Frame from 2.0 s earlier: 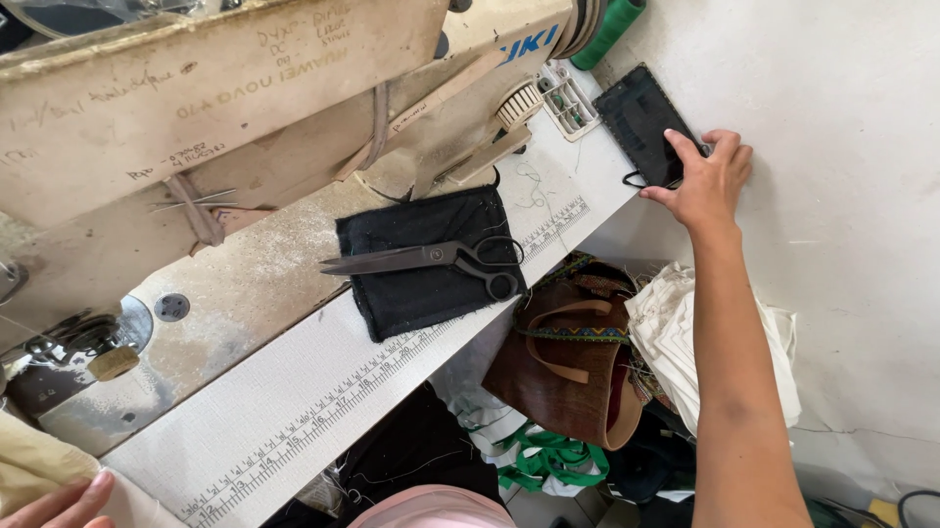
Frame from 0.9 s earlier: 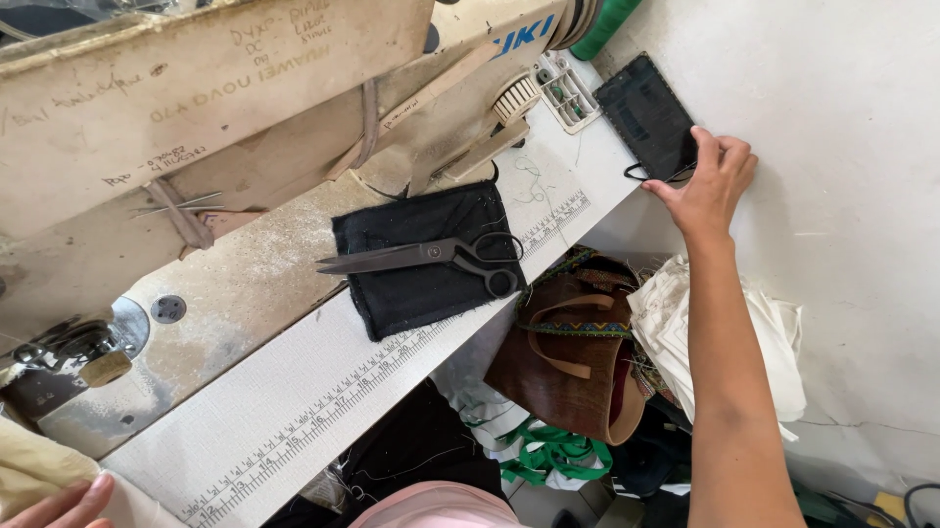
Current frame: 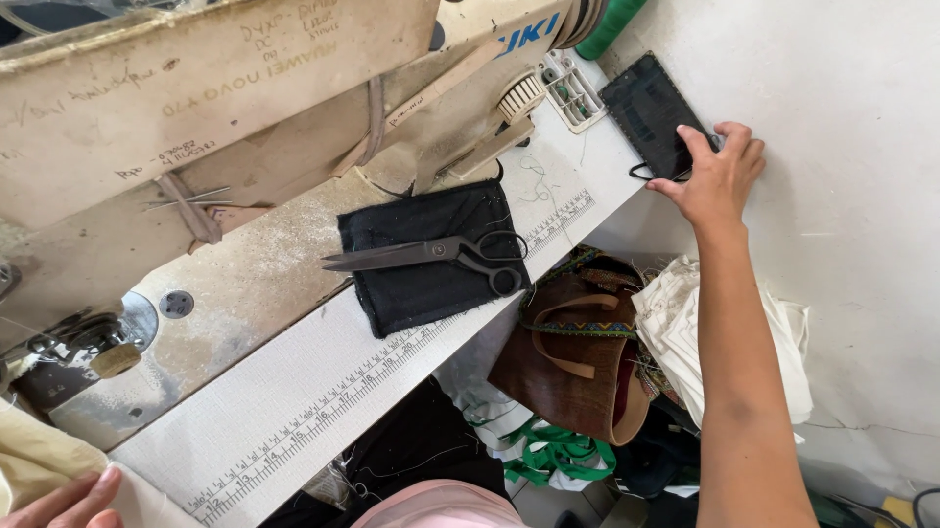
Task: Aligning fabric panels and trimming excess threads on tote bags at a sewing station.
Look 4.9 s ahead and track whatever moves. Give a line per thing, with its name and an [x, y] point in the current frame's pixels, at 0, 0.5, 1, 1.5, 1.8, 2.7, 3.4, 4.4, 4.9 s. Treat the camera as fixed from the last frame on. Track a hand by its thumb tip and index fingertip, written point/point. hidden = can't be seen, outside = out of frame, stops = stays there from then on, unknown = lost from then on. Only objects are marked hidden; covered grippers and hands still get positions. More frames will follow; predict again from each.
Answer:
right hand: [650, 187]/[682, 130] [649, 186]/[702, 122] [647, 188]/[697, 124] [646, 190]/[679, 150] [648, 189]/[665, 125] [648, 190]/[673, 144] [645, 188]/[687, 166] [646, 189]/[678, 123] [643, 190]/[677, 163]

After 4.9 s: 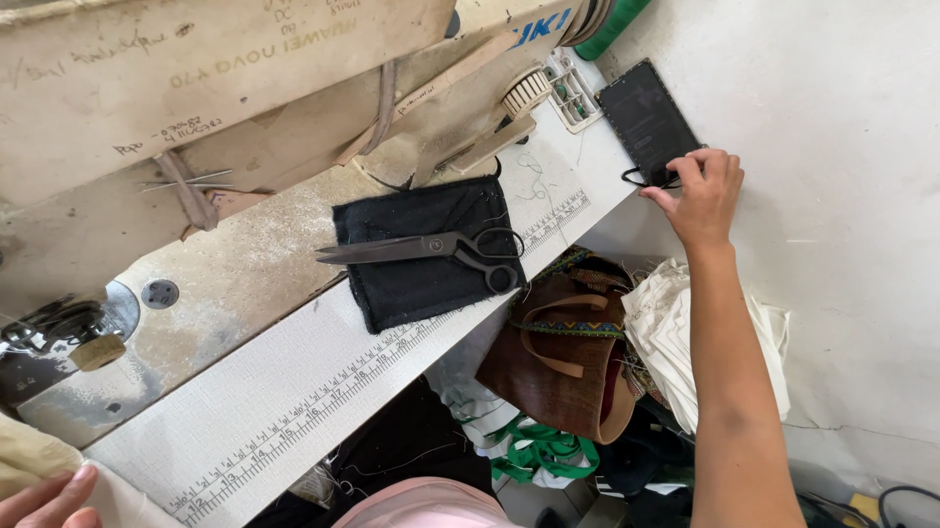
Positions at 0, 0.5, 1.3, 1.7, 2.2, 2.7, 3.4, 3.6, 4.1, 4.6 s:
left hand: [92, 510]/[91, 472] [90, 503]/[90, 474] [70, 502]/[86, 469] [72, 495]/[84, 467] [92, 491]/[92, 457] [90, 499]/[88, 462] [87, 502]/[86, 464] [86, 498]/[87, 462] stops
right hand: [638, 193]/[673, 168] [643, 194]/[663, 145] [638, 201]/[609, 95] [636, 196]/[650, 90] [639, 187]/[689, 138] [641, 183]/[670, 136] [644, 182]/[661, 140] [644, 182]/[672, 140] [641, 184]/[679, 137] [642, 183]/[655, 140]

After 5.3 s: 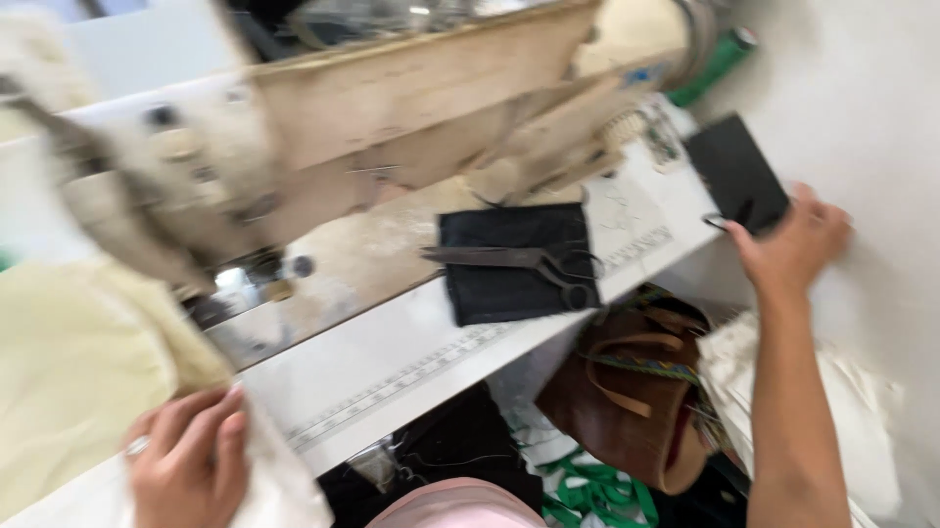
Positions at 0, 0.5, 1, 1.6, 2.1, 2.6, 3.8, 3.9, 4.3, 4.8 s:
beige and white tote bag with green handles: [96, 389] outside outside outside outside outside outside outside outside outside
left hand: [230, 412]/[240, 398] [238, 425]/[245, 412] [225, 424]/[218, 428] [185, 413]/[191, 406] [218, 388]/[220, 379] [245, 321]/[245, 303] [223, 297]/[227, 286] [221, 300]/[226, 290] [223, 309]/[225, 301] [310, 406]/[300, 368]

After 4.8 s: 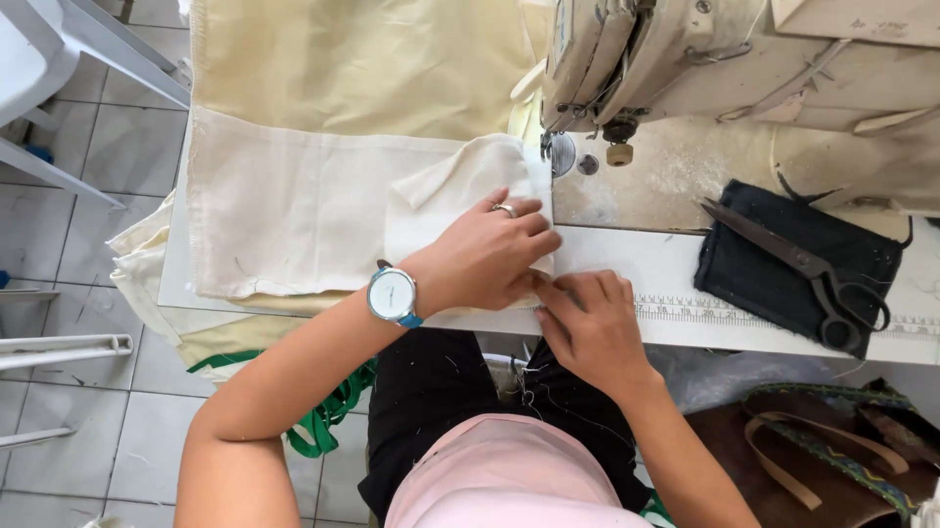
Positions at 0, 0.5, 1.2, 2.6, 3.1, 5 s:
beige and white tote bag with green handles: [367, 135] [369, 138] [360, 104] [355, 48] [355, 31] [279, 38]
left hand: [538, 282]/[547, 248] [515, 276]/[526, 250] [525, 262]/[544, 219] [511, 213]/[530, 198] [509, 185]/[522, 173] [494, 144]/[497, 140]
right hand: [542, 306]/[534, 283] [531, 312]/[530, 291] [531, 298]/[528, 273] [533, 242]/[533, 209] [716, 205]/[723, 189] unknown

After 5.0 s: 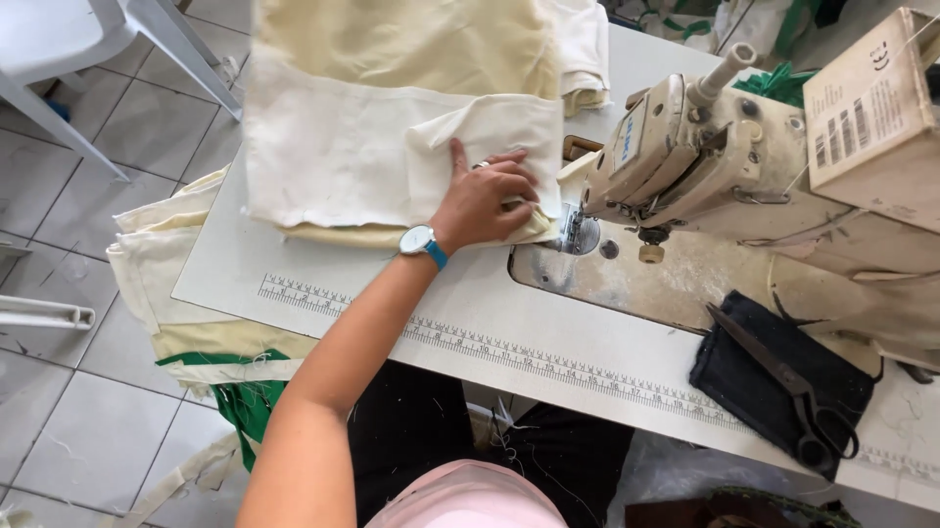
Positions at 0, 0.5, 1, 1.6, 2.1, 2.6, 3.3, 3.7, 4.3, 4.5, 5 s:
large dark metal scissors: [792, 381] [792, 381] [792, 381] [840, 406] [654, 353] [612, 309] [590, 396] [557, 398] [466, 312] [448, 304] [465, 306]
beige and white tote bag with green handles: [399, 100] [274, 249] [303, 308] [303, 308] [303, 308] [303, 308] [402, 350] [373, 378] stops
beige and white tote bag with green handles: [583, 51] [583, 51] [583, 51] [371, 23] [349, 87] [347, 55] [330, 118] [306, 132] [319, 131] stops
left hand: [532, 209]/[534, 206] [468, 275]/[472, 267] [476, 184]/[456, 158] [459, 75]/[452, 76] [442, 117]/[432, 140] [443, 102]/[445, 111] [393, 210]/[384, 240] [356, 287]/[357, 292] [366, 268]/[375, 254] [366, 265]/[378, 255] [380, 269]/[388, 266]

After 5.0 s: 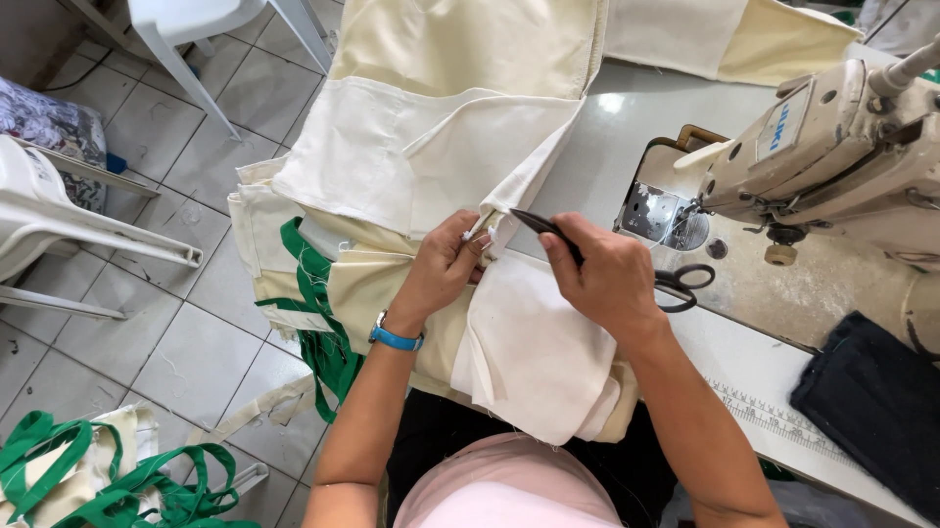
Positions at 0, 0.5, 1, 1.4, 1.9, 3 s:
large dark metal scissors: [609, 261] [638, 273] [652, 278] [652, 276] [643, 268] [619, 282]
left hand: [487, 233]/[494, 232] [528, 258]/[510, 233] [524, 258]/[511, 237] [524, 257]/[511, 238] [513, 235]/[510, 230] unknown
right hand: [549, 235]/[555, 236] [573, 246]/[585, 245] [582, 255]/[595, 248] [580, 254]/[591, 248] [580, 238]/[583, 237] [549, 263]/[569, 259]

